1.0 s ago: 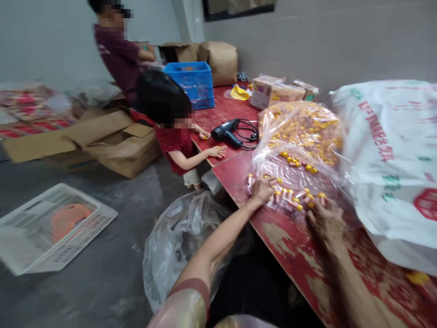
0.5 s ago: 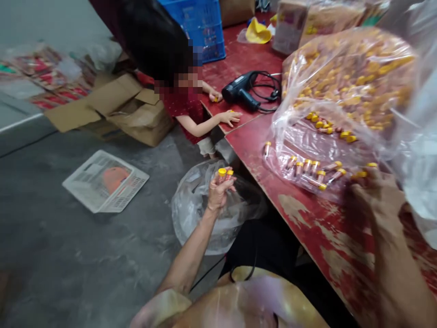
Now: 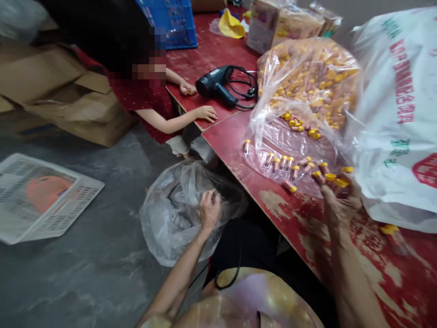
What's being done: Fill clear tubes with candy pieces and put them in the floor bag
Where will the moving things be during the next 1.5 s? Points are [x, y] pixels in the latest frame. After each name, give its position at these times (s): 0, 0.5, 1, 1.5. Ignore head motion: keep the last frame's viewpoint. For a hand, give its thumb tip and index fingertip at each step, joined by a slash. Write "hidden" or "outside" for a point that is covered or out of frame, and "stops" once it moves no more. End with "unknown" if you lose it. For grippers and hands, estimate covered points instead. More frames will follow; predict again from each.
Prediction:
handful of yellow-capped candy tubes: [328, 178] [320, 194] hidden hidden
left hand: [223, 194]/[222, 191] [287, 190]/[288, 185] [199, 208]/[205, 213] [237, 171]/[239, 167]

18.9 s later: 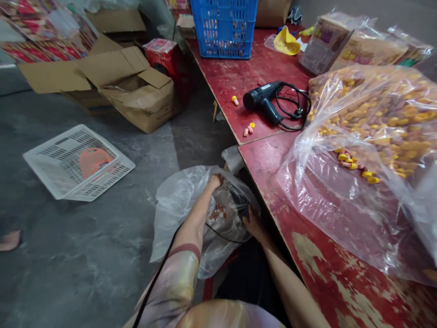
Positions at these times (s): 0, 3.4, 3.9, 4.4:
large translucent plastic bag: [205, 220] [231, 252] stops
clear tube with yellow cap: hidden outside outside [326, 297]
right hand: [245, 218]/[247, 205] outside outside [332, 326]/[327, 301]

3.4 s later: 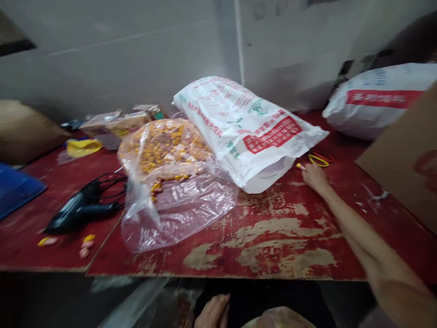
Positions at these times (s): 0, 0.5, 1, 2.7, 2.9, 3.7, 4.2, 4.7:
clear tube with yellow cap: [301, 167] [270, 208] [215, 280] hidden hidden hidden hidden hidden
pink candy piece with yellow top: hidden hidden hidden [179, 195] [196, 214] [232, 234] [242, 237] [249, 215]
clear plastic tube: hidden hidden hidden hidden [276, 179] [247, 232] [250, 235] [255, 217]
right hand: [304, 172]/[306, 174] [284, 210]/[286, 215] [224, 294]/[220, 279] unknown

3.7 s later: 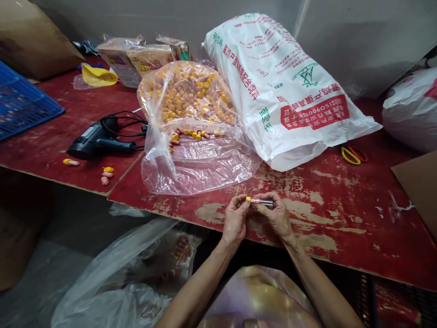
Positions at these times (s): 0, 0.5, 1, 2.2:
pink candy piece with yellow top: [252, 200] [258, 205] [268, 188] [264, 183]
clear plastic tube: [266, 202] [267, 206] [274, 191] [271, 187]
pink candy piece with yellow top: hidden hidden [200, 149] [225, 183]
left hand: [250, 200]/[246, 197] [255, 208]/[262, 204] [201, 149]/[204, 150] [225, 184]/[219, 180]
right hand: [258, 205]/[264, 199] [258, 205]/[260, 205] [268, 193]/[264, 190] [297, 152]/[297, 152]

